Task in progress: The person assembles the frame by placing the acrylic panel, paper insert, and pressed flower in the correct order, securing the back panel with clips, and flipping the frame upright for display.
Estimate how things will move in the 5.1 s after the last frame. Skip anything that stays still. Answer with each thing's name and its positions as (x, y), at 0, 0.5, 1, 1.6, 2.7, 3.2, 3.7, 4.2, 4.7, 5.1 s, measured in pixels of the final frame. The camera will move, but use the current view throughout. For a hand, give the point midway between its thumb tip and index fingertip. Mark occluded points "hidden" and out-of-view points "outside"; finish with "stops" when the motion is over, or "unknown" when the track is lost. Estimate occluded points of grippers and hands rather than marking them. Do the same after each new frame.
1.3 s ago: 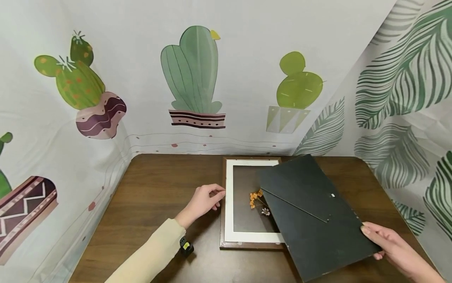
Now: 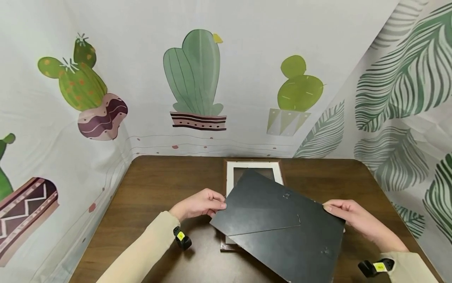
black frame back panel: (279, 226) (280, 215) (276, 188) (277, 188) (270, 219) (260, 201) stops
left hand: (226, 208) (223, 213) (225, 208) (241, 217) (234, 222) (229, 215) (231, 211) stops

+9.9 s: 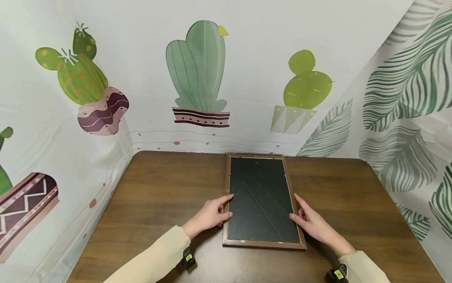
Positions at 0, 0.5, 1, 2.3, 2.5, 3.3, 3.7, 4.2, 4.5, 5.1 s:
black frame back panel: (261, 197) (254, 204) stops
brown wooden picture frame: (261, 198) (254, 206) stops
left hand: (234, 205) (227, 213) stops
right hand: (293, 206) (286, 207) (289, 207) (288, 212) (289, 212) (287, 212) (288, 213) (290, 221) (292, 228) (288, 227)

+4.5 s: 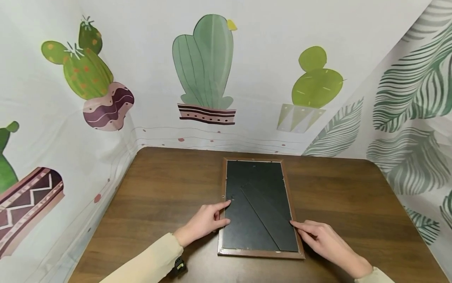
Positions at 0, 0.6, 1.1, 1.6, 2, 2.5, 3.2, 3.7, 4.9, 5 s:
right hand: (297, 228) (294, 228) (294, 192) (289, 181) (289, 180) (287, 180) (286, 182) (283, 168) (277, 169) (277, 169)

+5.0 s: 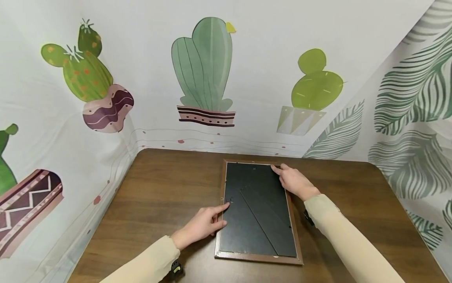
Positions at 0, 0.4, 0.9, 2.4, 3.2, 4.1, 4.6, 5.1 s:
left hand: (229, 213) (230, 213) (230, 214) (227, 189) (226, 189) (226, 190) (227, 190) (229, 184)
right hand: (277, 172) (278, 172) (284, 174) (291, 204) stops

